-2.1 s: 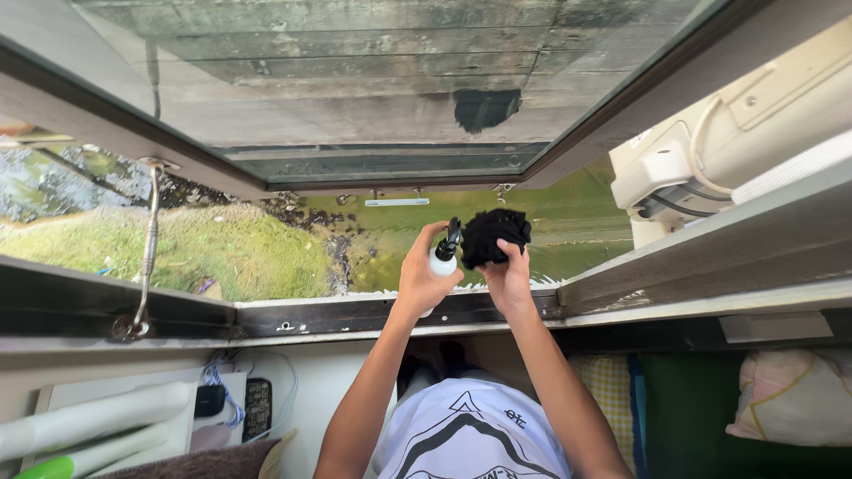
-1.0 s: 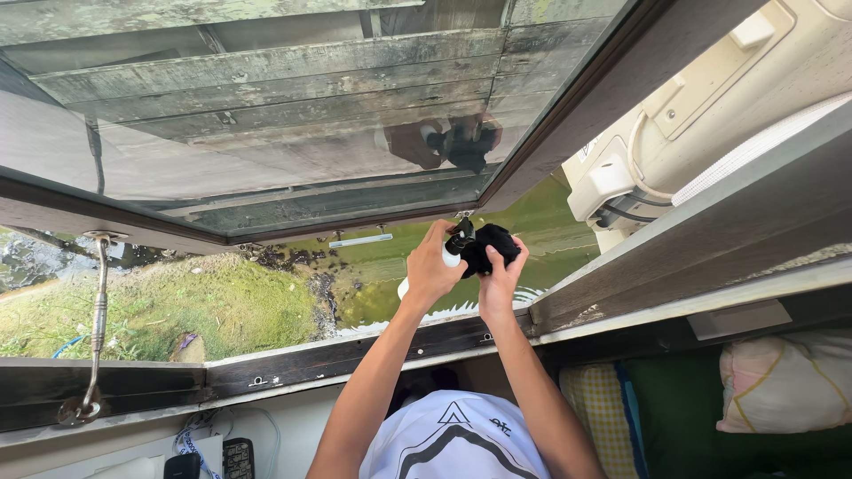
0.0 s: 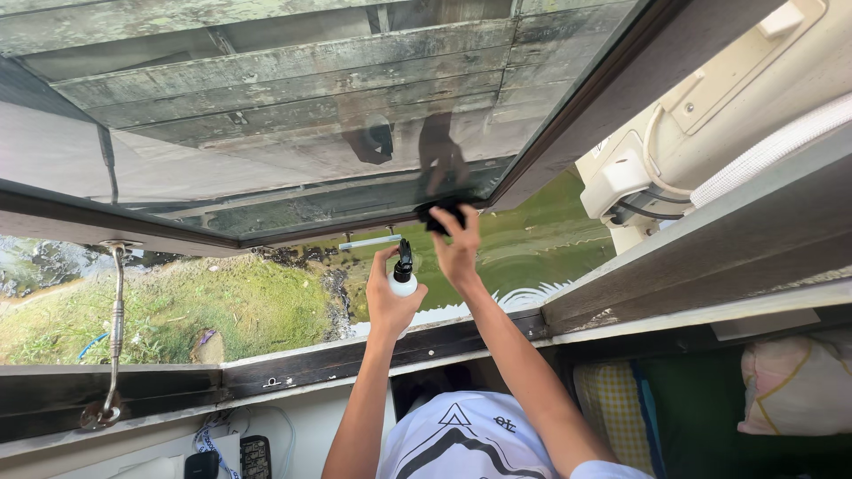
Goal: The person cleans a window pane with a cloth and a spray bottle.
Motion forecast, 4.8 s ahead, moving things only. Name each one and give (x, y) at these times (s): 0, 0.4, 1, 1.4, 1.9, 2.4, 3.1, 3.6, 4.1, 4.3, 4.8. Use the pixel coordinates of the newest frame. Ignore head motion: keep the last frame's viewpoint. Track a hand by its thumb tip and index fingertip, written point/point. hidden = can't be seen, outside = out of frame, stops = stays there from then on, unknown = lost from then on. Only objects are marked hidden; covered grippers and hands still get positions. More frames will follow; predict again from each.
white spray bottle with black nozzle: (403, 278) (399, 280) (392, 280) (387, 283) (383, 282) (406, 267) (366, 292) (353, 295) (339, 297) (338, 294) (361, 281)
black cloth: (445, 218) (474, 206) (454, 206) (474, 206) (432, 216) (479, 207) (444, 210) (437, 213) (395, 216) (475, 204) (431, 212)
left hand: (419, 285)/(398, 250) (417, 285)/(394, 251) (410, 285)/(386, 252) (405, 287)/(382, 253) (401, 284)/(377, 252) (423, 272)/(402, 242) (385, 295)/(357, 263) (372, 298)/(344, 269) (359, 297)/(328, 269) (358, 296)/(329, 267) (379, 283)/(353, 254)
right hand: (434, 234)/(436, 210) (449, 214)/(463, 195) (438, 225)/(440, 199) (457, 221)/(465, 197) (423, 234)/(412, 213) (460, 213)/(468, 198) (428, 224)/(426, 205) (421, 228)/(414, 210) (392, 239)/(372, 226) (453, 212)/(458, 199) (418, 237)/(412, 215)

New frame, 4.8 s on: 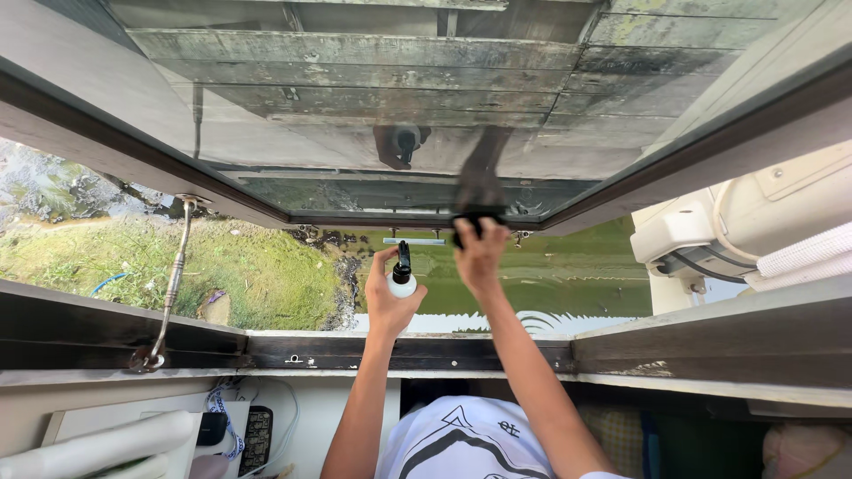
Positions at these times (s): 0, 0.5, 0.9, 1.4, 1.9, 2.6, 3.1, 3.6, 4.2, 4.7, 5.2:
white spray bottle with black nozzle: (402, 279) (376, 284) (356, 277) (317, 285) (293, 288) (294, 260) (256, 282) (250, 291) (241, 305) (328, 292) (455, 293)
black cloth: (478, 222) (416, 217) (430, 220) (349, 211) (348, 204) (378, 205) (314, 205) (272, 206) (265, 201) (433, 226) (517, 223)
left hand: (419, 285)/(399, 252) (396, 287)/(370, 254) (376, 280)/(350, 250) (338, 282)/(307, 254) (312, 287)/(285, 261) (311, 261)/(285, 235) (277, 277)/(242, 257) (271, 288)/(236, 266) (262, 300)/(227, 279) (345, 295)/(323, 264) (469, 302)/(461, 263)
right hand: (458, 244)/(459, 223) (402, 231)/(396, 218) (418, 240)/(408, 225) (336, 229)/(318, 221) (336, 229)/(312, 217) (365, 220)/(347, 206) (299, 228)/(284, 221) (258, 225)/(249, 221) (248, 219)/(236, 213) (415, 235)/(403, 226) (499, 236)/(504, 214)

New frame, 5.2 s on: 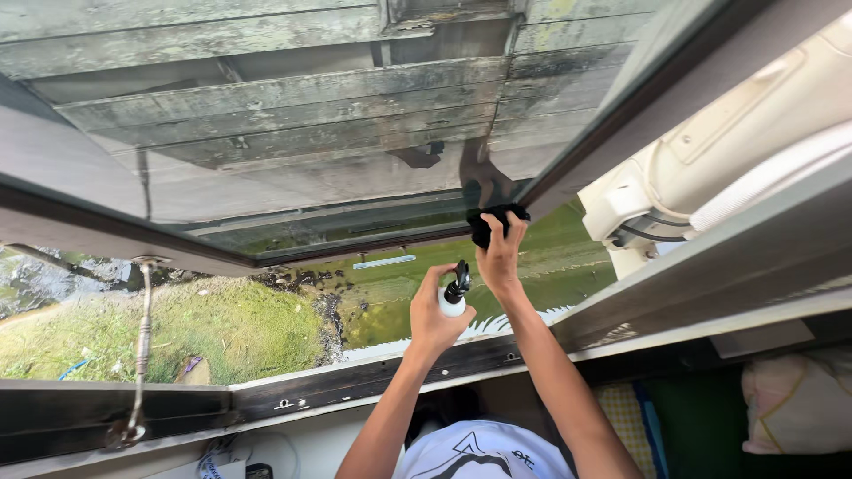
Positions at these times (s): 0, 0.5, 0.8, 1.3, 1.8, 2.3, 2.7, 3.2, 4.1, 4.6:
white spray bottle with black nozzle: (453, 298) (496, 262) (481, 266) (466, 278) (465, 285) (450, 283) (442, 285) (428, 290) (408, 289) (394, 287)
black cloth: (497, 222) (502, 227) (510, 217) (510, 218) (502, 223) (473, 227) (464, 218) (496, 212) (451, 226) (414, 220)
left hand: (467, 304)/(453, 267) (513, 266)/(499, 232) (500, 270)/(480, 234) (485, 283)/(462, 249) (483, 287)/(462, 255) (469, 284)/(445, 254) (461, 286)/(435, 256) (446, 289)/(421, 260) (427, 290)/(400, 259) (416, 283)/(380, 257)
right hand: (482, 238)/(483, 216) (478, 250)/(487, 229) (490, 225)/(507, 205) (489, 230)/(501, 207) (489, 237)/(498, 211) (460, 244)/(460, 223) (443, 236)/(449, 219) (474, 216)/(491, 208) (437, 244)/(435, 229) (398, 243)/(397, 229)

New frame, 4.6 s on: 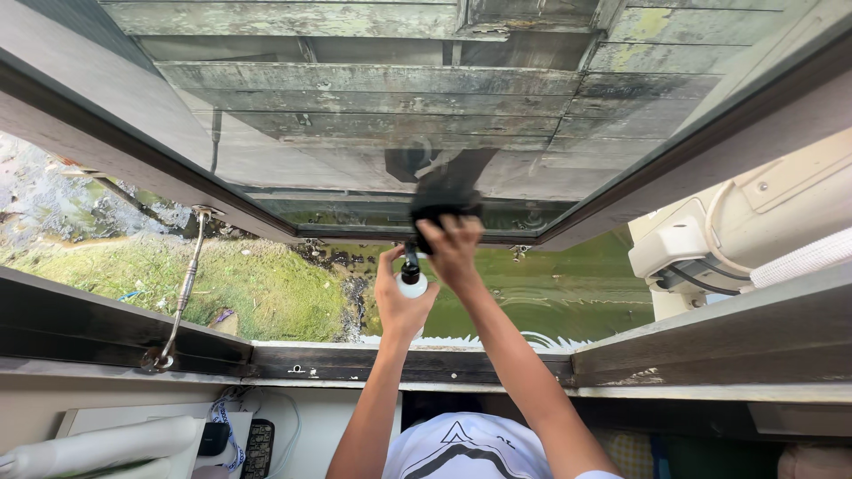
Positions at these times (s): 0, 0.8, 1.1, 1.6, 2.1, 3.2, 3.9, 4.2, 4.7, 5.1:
white spray bottle with black nozzle: (411, 281) (360, 289) (347, 285) (336, 273) (266, 288) (229, 279) (224, 296) (252, 294) (302, 294) (351, 295)
black cloth: (443, 220) (422, 223) (396, 216) (427, 220) (363, 212) (260, 209) (284, 217) (356, 209) (427, 216) (426, 230)
left hand: (433, 282)/(403, 249) (379, 288)/(350, 261) (367, 284)/(338, 256) (353, 274)/(331, 246) (288, 287)/(258, 260) (251, 271)/(216, 251) (247, 290)/(211, 268) (275, 289)/(239, 266) (324, 290)/(294, 265) (370, 295)/(346, 265)
right hand: (424, 239)/(425, 225) (406, 244)/(397, 231) (377, 234)/(369, 220) (410, 232)/(410, 222) (349, 244)/(337, 222) (248, 226)/(227, 218) (273, 233)/(256, 227) (342, 227)/(324, 209) (402, 228)/(399, 219) (410, 243)/(395, 231)

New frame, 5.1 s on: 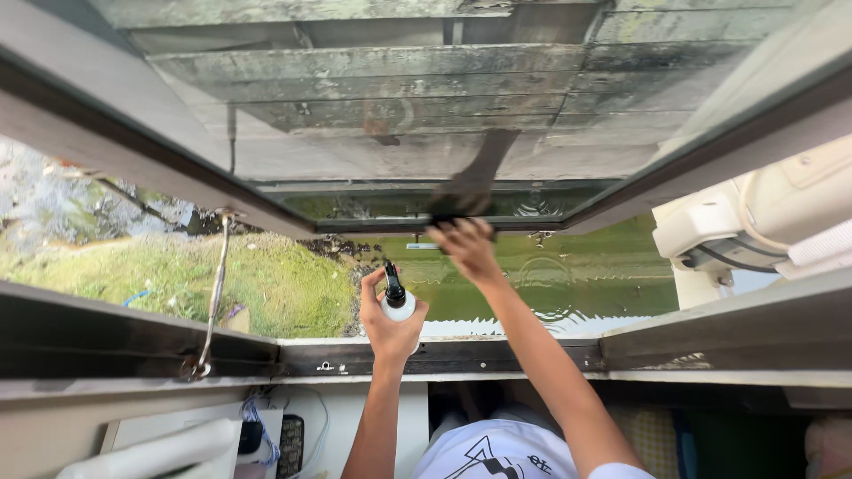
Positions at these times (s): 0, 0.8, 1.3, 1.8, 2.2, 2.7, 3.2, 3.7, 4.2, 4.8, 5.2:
white spray bottle with black nozzle: (398, 301) (411, 311) (460, 302) (515, 296) (568, 274) (556, 277) (529, 286) (494, 291) (489, 277) (448, 296) (421, 299)
black cloth: (461, 228) (479, 229) (495, 225) (584, 218) (564, 225) (577, 205) (556, 209) (525, 208) (550, 204) (522, 210) (518, 206)
left hand: (417, 299)/(391, 270) (432, 308)/(404, 282) (481, 302)/(456, 274) (533, 305)/(517, 266) (586, 282)/(579, 241) (574, 281)/(566, 237) (548, 288)/(534, 250) (513, 289)/(492, 256) (505, 280)/(488, 247) (469, 294)/(441, 263) (443, 295)/(413, 266)
right hand: (444, 241)/(430, 230) (459, 240)/(451, 226) (483, 238)/(481, 224) (561, 217)/(590, 210) (538, 234)/(564, 218) (547, 208)/(586, 194) (523, 225)/(556, 195) (497, 230)/(505, 203) (519, 213)/(556, 188) (473, 231)/(519, 197) (485, 213)/(511, 192)

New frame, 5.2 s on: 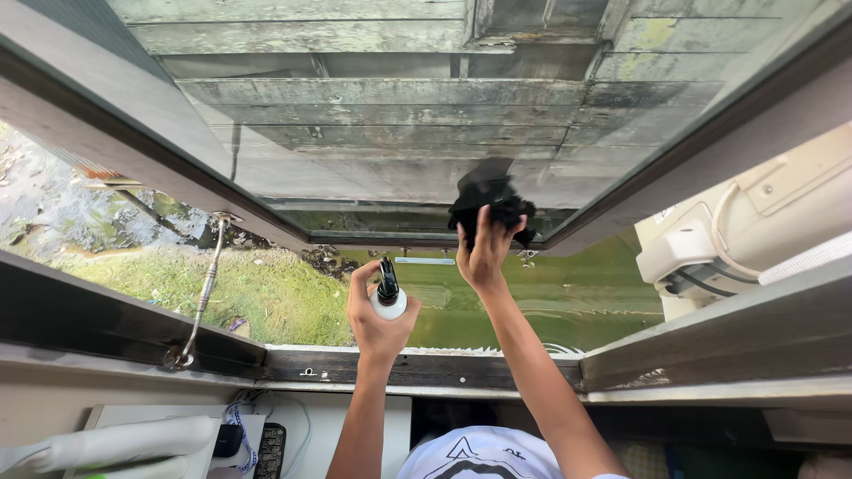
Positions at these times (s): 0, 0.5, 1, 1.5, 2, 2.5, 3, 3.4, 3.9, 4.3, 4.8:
white spray bottle with black nozzle: (387, 297) (385, 288) (370, 289) (341, 296) (317, 295) (317, 277) (284, 297) (259, 300) (251, 295) (269, 281) (275, 305)
black cloth: (490, 217) (490, 226) (413, 224) (385, 222) (375, 208) (400, 196) (370, 200) (337, 207) (347, 222) (385, 209) (344, 230)
left hand: (409, 295)/(381, 265) (405, 289)/(378, 257) (394, 287)/(362, 257) (363, 291)/(330, 264) (341, 290)/(305, 264) (338, 274)/(307, 248) (306, 291)/(270, 268) (283, 292)/(244, 270) (275, 287)/(233, 266) (289, 273)/(252, 254) (300, 296)/(258, 276)
right hand: (460, 223)/(483, 204) (463, 240)/(484, 217) (400, 241)/(383, 228) (376, 240)/(356, 226) (361, 228)/(339, 211) (367, 207)/(365, 188) (344, 221)/(329, 202) (318, 225)/(299, 214) (336, 242)/(323, 229) (365, 225)/(350, 206) (340, 246)/(323, 234)

